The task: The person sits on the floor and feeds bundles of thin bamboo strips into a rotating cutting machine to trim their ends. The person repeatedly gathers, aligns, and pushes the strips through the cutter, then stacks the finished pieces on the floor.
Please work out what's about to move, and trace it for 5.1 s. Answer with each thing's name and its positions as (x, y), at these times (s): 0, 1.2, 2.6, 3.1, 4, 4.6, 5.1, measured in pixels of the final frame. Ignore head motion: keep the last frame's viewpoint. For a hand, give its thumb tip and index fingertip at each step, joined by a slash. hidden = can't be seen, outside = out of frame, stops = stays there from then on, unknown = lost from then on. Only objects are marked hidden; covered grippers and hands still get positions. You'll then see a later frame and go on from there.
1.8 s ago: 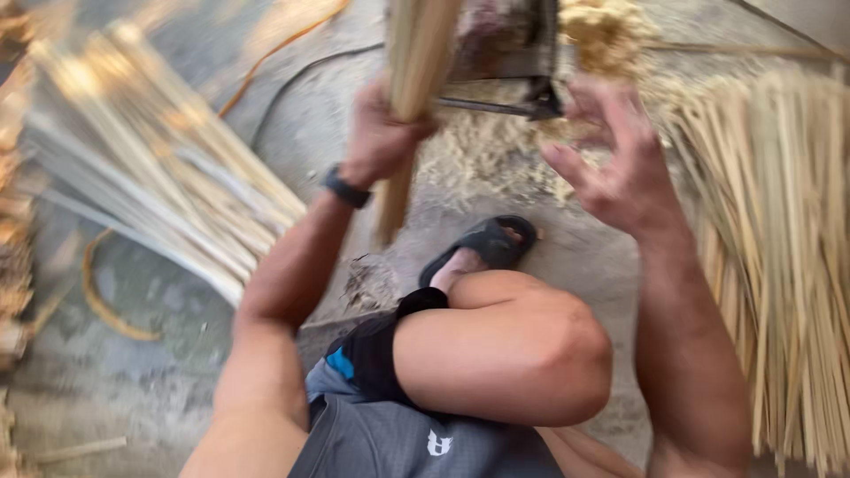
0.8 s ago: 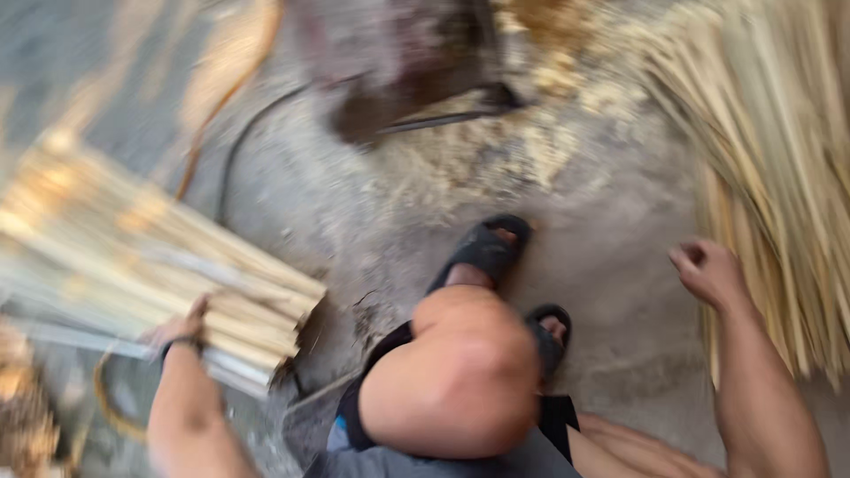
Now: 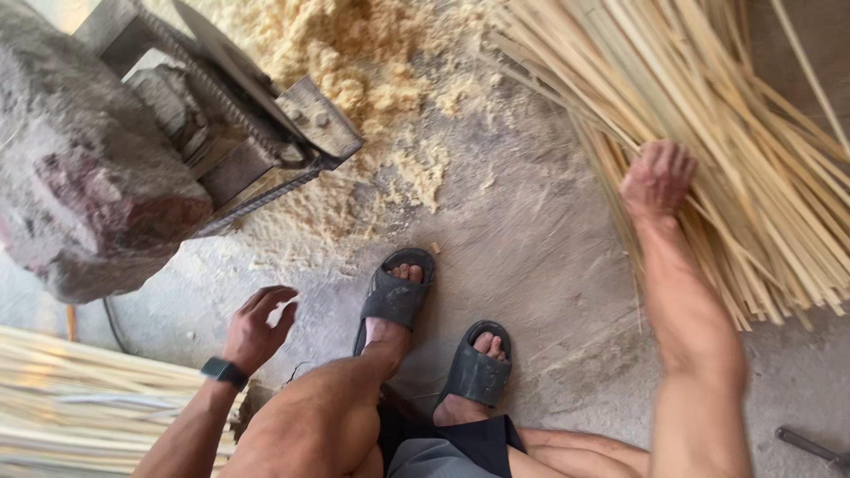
single thin bamboo strip: (648, 166) (527, 159) (547, 165) (534, 212) (615, 253) (648, 290) (648, 290)
left hand: (292, 305)/(293, 293) (347, 306)/(346, 296) (307, 331)/(304, 319) (317, 351)/(315, 337) (342, 347)/(340, 329) (492, 226)/(517, 208) (678, 186)/(803, 123)
right hand: (649, 154)/(650, 154) (507, 148)/(503, 151) (512, 136)/(508, 137) (524, 214)/(520, 204) (621, 179)/(617, 182) (583, 280)/(578, 286) (648, 251)/(628, 246)

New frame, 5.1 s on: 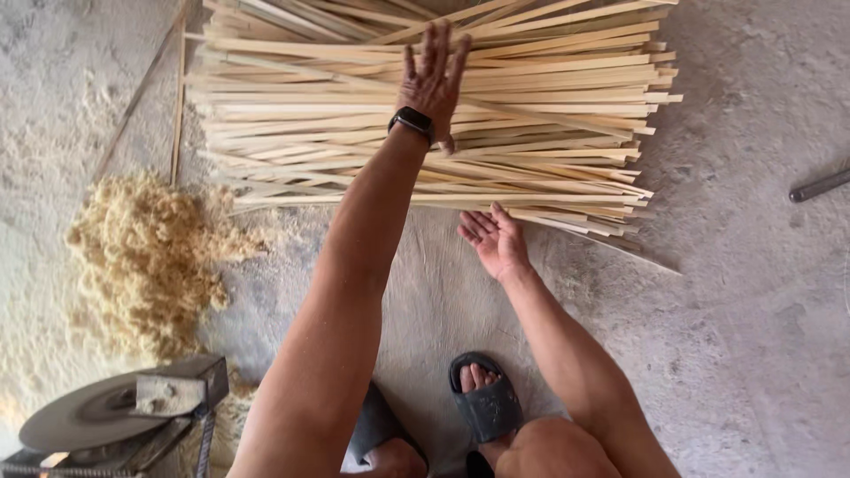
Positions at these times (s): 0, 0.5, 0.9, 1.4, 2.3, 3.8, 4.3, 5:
bundle of bamboo strips: (432, 166) (433, 193) (439, 209) (469, 260) outside outside outside outside
left hand: (452, 150)/(460, 34) (434, 223)/(441, 179) (452, 258)/(466, 177) (465, 262)/(491, 211) outside/(13, 361) outside outside outside
right hand: (495, 206)/(483, 212) (489, 213)/(467, 203) (483, 222)/(471, 211) (508, 259)/(495, 226) outside (349, 178)/(349, 215) (390, 247)/(394, 215) outside

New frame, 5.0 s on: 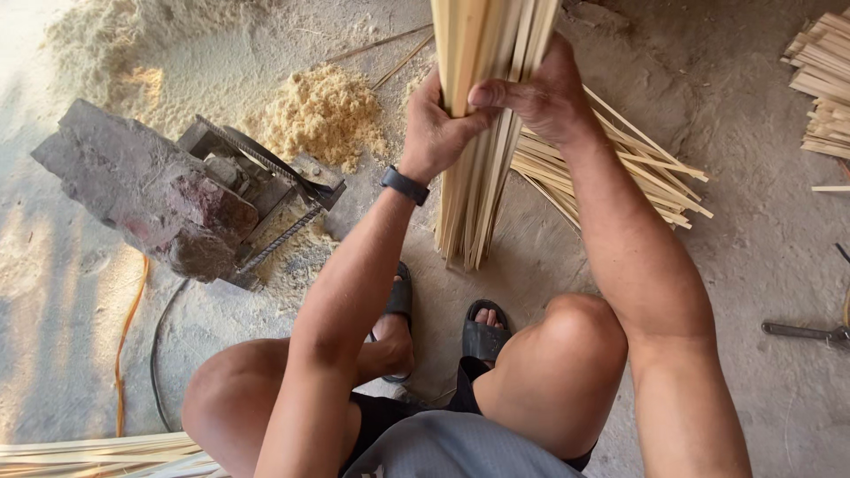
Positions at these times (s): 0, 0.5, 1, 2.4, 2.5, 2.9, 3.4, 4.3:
bundle of bamboo strips: (478, 100) (465, 107) (299, 40) (398, 257) (390, 253) (381, 242) (379, 248) (386, 252)
smaller bundle of bamboo strips: hidden (535, 100) hidden (550, 148) stops
single thin bamboo strip: hidden hidden hidden hidden hidden (390, 210) (364, 203) (388, 221)
left hand: (493, 106)/(472, 70) (483, 92)/(493, 76) (261, 12)/outside (357, 221)/(368, 214) (353, 220)/(366, 215) (343, 209)/(350, 208) stops
right hand: (481, 89)/(485, 41) (515, 58)/(512, 51) unknown

